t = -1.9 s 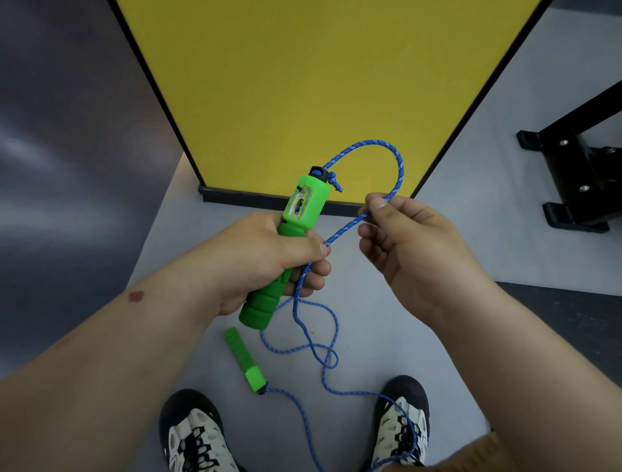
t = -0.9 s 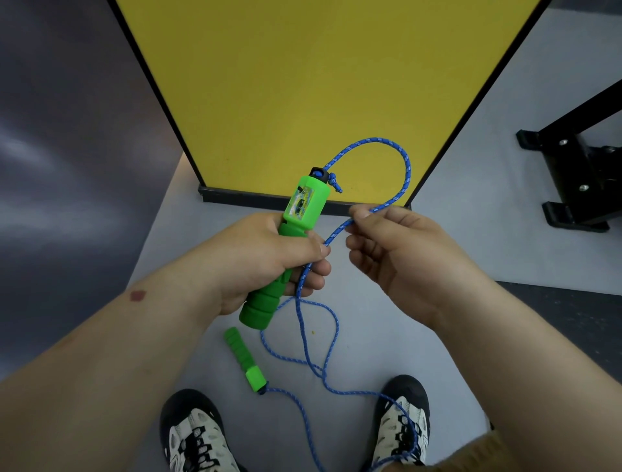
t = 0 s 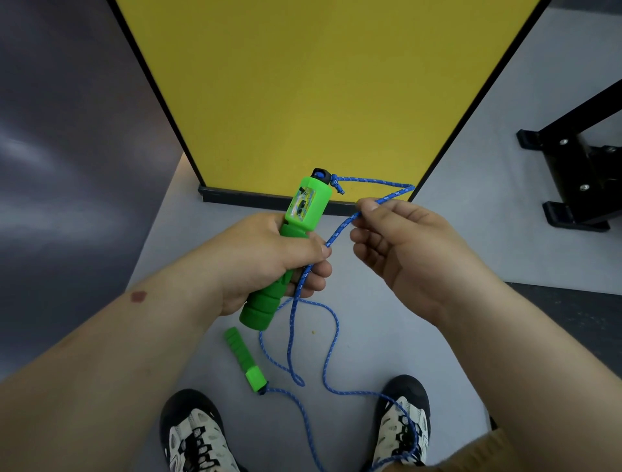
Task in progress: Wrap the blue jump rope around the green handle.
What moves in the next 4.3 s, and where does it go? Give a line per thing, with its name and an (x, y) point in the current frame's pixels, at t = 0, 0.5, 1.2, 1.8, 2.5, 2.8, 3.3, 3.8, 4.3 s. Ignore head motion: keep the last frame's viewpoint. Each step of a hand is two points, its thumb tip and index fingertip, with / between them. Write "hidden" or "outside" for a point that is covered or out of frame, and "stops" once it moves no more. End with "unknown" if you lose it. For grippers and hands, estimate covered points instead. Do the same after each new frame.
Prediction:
right hand: (363, 205)/(358, 215) (351, 216)/(346, 222) (340, 224)/(334, 233) (369, 200)/(365, 208) (374, 206)/(369, 205) (342, 228)/(340, 226) (370, 211)/(368, 207) (339, 227)/(337, 234) (376, 200)/(371, 207)

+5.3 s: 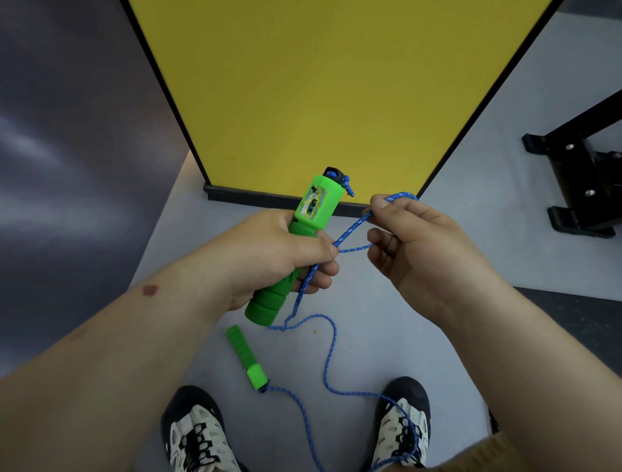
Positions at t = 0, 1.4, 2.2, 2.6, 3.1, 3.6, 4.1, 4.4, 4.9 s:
right hand: (372, 201)/(372, 208) (371, 208)/(369, 207) (379, 202)/(375, 203) (342, 235)/(333, 234) (369, 207)/(363, 213) (367, 214)/(360, 213) (342, 231)/(336, 230) (372, 208)/(367, 206) (345, 227)/(339, 229)

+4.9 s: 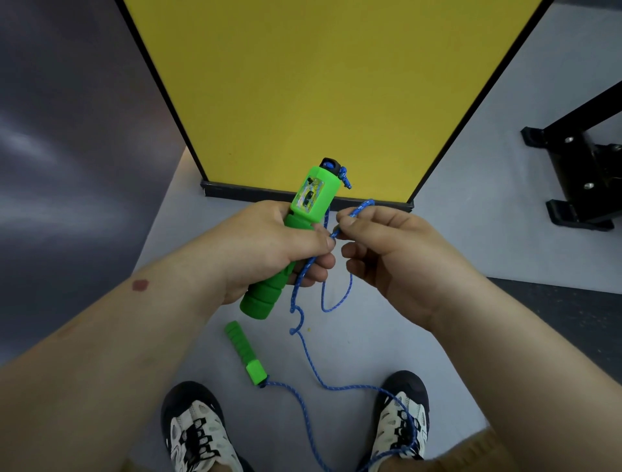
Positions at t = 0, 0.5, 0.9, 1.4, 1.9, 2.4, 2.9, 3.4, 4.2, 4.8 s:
right hand: (341, 220)/(334, 222) (363, 200)/(359, 206) (362, 201)/(361, 207) (340, 219)/(336, 224) (371, 191)/(368, 200) (369, 198)/(366, 202) (339, 220)/(339, 224) (367, 196)/(367, 201) (360, 204)/(360, 212) (375, 197)/(371, 198)

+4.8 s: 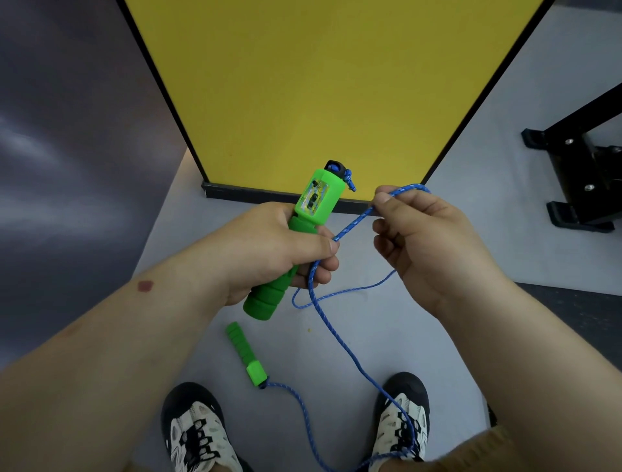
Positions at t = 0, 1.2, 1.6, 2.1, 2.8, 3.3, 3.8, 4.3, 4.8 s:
right hand: (375, 199)/(371, 199) (369, 197)/(366, 203) (348, 213)/(344, 216) (366, 197)/(365, 204) (343, 220)/(341, 224) (359, 203)/(358, 209) (377, 191)/(375, 201) (373, 198)/(372, 199) (354, 211)/(351, 213)

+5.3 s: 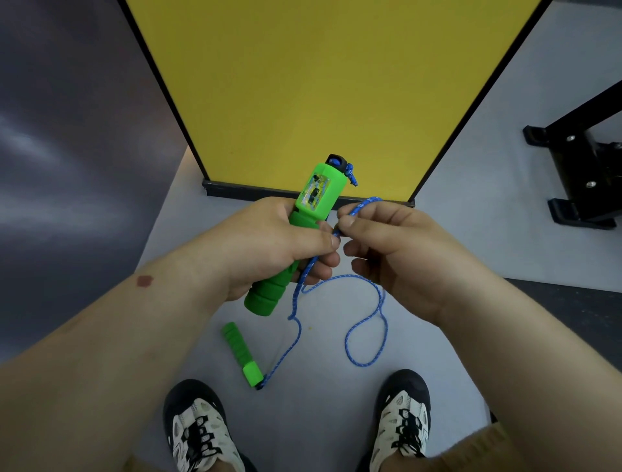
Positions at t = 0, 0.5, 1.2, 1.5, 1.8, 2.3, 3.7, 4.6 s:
right hand: (341, 222)/(339, 224) (372, 193)/(369, 197) (363, 196)/(360, 203) (357, 205)/(353, 208) (377, 186)/(373, 196) (379, 188)/(374, 191) (389, 179)/(386, 181) (350, 209)/(350, 210)

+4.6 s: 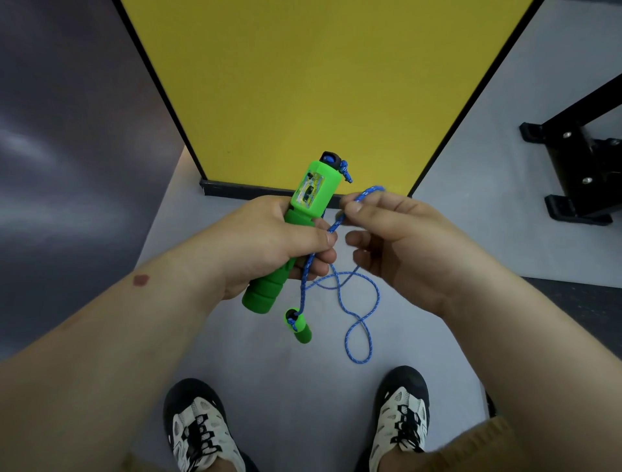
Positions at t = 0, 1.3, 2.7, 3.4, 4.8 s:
blue jump rope with green handles: (301, 213) (300, 215) (298, 216) (297, 220) (307, 230)
left hand: (333, 239)/(327, 238) (332, 241)/(325, 239) (328, 246)/(323, 239) (325, 251)/(331, 225) (266, 245)/(307, 199)
right hand: (347, 206)/(346, 207) (344, 207)/(342, 207) (336, 222)/(332, 223) (395, 166)/(391, 173) (372, 204)/(379, 176)

